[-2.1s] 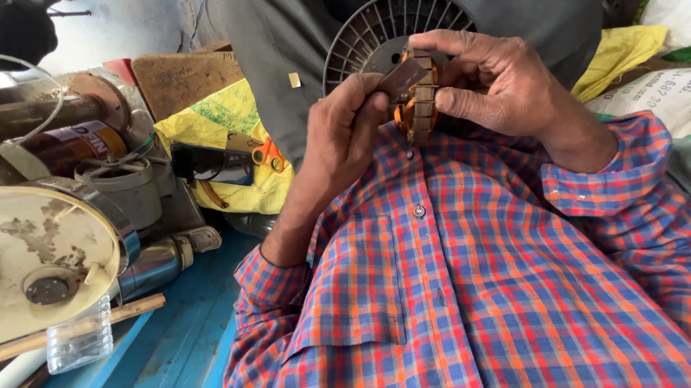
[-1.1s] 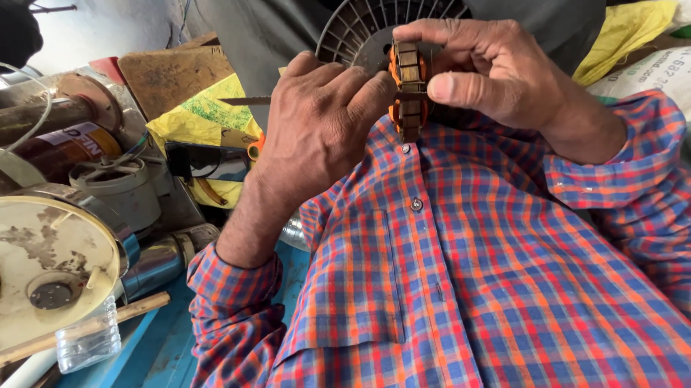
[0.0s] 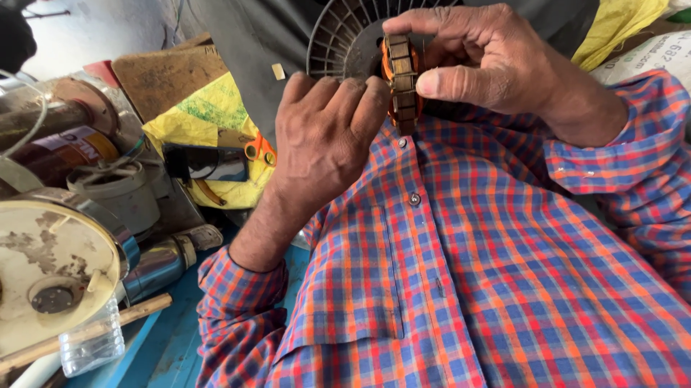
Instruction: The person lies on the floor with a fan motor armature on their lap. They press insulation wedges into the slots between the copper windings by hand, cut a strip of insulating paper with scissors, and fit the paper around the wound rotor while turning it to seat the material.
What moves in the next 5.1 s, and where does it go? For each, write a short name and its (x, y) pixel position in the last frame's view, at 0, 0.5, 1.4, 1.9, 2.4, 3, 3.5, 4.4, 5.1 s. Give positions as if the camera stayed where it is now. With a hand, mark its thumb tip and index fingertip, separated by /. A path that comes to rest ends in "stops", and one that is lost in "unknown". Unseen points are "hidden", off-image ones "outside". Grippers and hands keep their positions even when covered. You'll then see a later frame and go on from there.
flat metal blade: (301, 86) (287, 65) (373, 96) (334, 110) (323, 93) (319, 112) (310, 111) (369, 87) (341, 57)
left hand: (377, 96)/(378, 83) (306, 84)/(298, 61) (383, 127)/(378, 97) (376, 111)/(377, 95) (361, 103)/(376, 102) (378, 111)/(382, 88) (376, 114)/(380, 88) (390, 112)/(385, 95) (339, 85)/(345, 58)
right hand: (427, 84)/(395, 31) (429, 87)/(393, 29) (421, 122)/(391, 48) (412, 104)/(387, 37) (428, 91)/(388, 38) (421, 98)/(392, 41) (417, 105)/(391, 38) (417, 104)/(383, 42) (422, 103)/(389, 31)

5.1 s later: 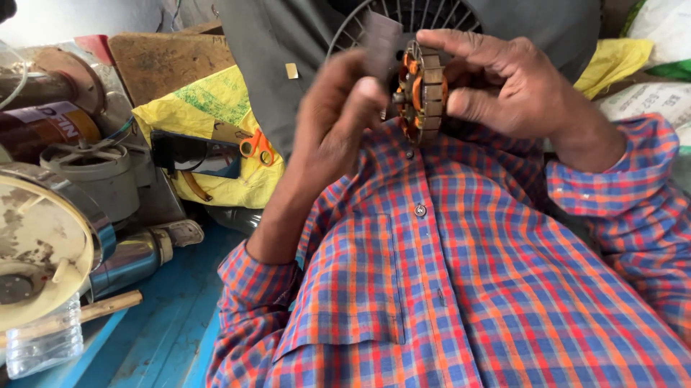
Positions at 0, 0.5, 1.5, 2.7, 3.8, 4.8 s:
fan motor armature with copper windings and shaft: (422, 95) (425, 87) (418, 103) (424, 100) (422, 104) (424, 110)
flat metal blade: (378, 58) (362, 112) (336, 78) (366, 76) (367, 63) (403, 79)
left hand: (374, 84)/(381, 60) (412, 122)/(409, 100) (321, 95)/(326, 77) (385, 101)/(401, 97) (367, 104)/(358, 88) (413, 121)/(405, 92)
right hand: (449, 110)/(426, 40) (476, 124)/(426, 41) (436, 117)/(420, 51) (451, 117)/(413, 48) (448, 113)/(415, 44) (446, 122)/(417, 51)

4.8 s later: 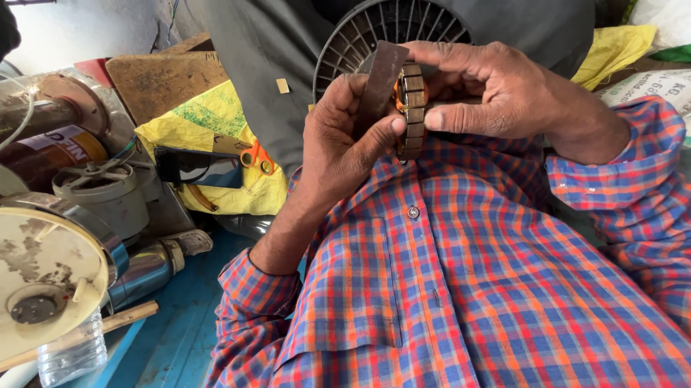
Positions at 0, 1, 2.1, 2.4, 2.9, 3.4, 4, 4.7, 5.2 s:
fan motor armature with copper windings and shaft: (412, 110) (406, 108) (486, 115) (448, 105) (373, 114) (420, 95) (419, 94) (406, 92) (417, 92)
flat metal blade: (378, 88) (370, 93) (363, 153) (318, 126) stops
left hand: (402, 122)/(392, 93) (395, 123)/(383, 96) (403, 156)/(408, 136) (407, 184)/(399, 137) (418, 153)/(358, 50) (454, 130)/(396, 37) (451, 131)/(394, 34) (445, 129)/(372, 34) (435, 92)/(389, 56)
right hand: (436, 120)/(403, 50) (422, 126)/(403, 59) (610, 74)/(457, 34) (486, 146)/(443, 21) (427, 102)/(426, 81) (456, 110)/(452, 32) (452, 84)/(436, 48) (483, 62)/(484, 42) (444, 106)/(433, 76)

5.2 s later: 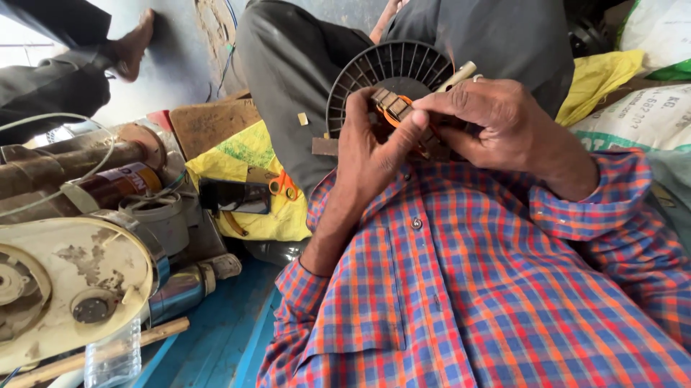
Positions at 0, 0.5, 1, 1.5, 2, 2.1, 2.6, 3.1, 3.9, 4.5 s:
fan motor armature with copper windings and shaft: (406, 119) (421, 121) (414, 114) (405, 115) (413, 117) (415, 119) (398, 120) stops
left hand: (422, 118)/(384, 92) (438, 116)/(382, 119) (441, 149)/(386, 54) (388, 126)/(382, 108) (412, 127)/(409, 116) (414, 126)/(409, 118) (396, 137)/(403, 134) (402, 142)/(408, 127) (416, 144)/(408, 133) (394, 168)/(388, 152)
right hand: (434, 131)/(419, 105) (437, 110)/(439, 96) (443, 101)/(449, 95) (443, 99)/(443, 96) (443, 101)/(441, 97) (443, 103)/(441, 98) (448, 106)/(449, 98) (464, 85)/(472, 83) (467, 95)/(472, 90) (444, 109)/(447, 101)

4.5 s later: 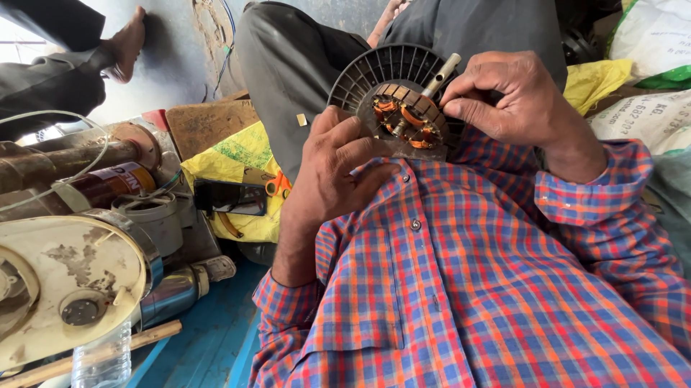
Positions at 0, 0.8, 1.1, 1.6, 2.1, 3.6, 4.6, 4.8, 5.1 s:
left hand: (397, 166)/(391, 150) (411, 163)/(403, 155) (413, 139)/(396, 150) (408, 135)/(396, 152) (414, 195)/(412, 187) (422, 140)/(423, 126) (423, 134)/(418, 121) stops
right hand: (446, 110)/(449, 102) (424, 145)/(413, 125) (413, 138)/(417, 128) (411, 138)/(420, 127) (413, 183)/(408, 167) (464, 170)/(451, 103) (450, 205)/(439, 127) (440, 176)/(446, 82) (440, 181)/(442, 83)

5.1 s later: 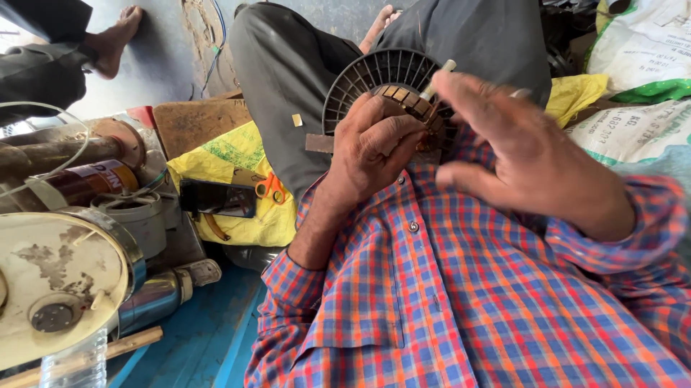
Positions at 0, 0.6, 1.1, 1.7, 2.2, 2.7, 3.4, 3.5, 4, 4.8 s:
left hand: (421, 137)/(417, 122) (417, 136)/(415, 123) (413, 138)/(410, 125) (425, 159)/(425, 139) (419, 152)/(410, 143) (407, 150)/(402, 145) (415, 144)/(410, 136) (418, 152)/(411, 143) (432, 150)/(430, 131) (413, 139)/(405, 135)
right hand: (441, 180)/(448, 83) (457, 177)/(449, 88) (448, 152)/(437, 71) (435, 148)/(437, 136) (429, 150)/(429, 141) (462, 105)/(467, 100) (454, 113)/(446, 88) (441, 149)/(438, 121) (430, 143)/(434, 134) (455, 108)/(462, 101)

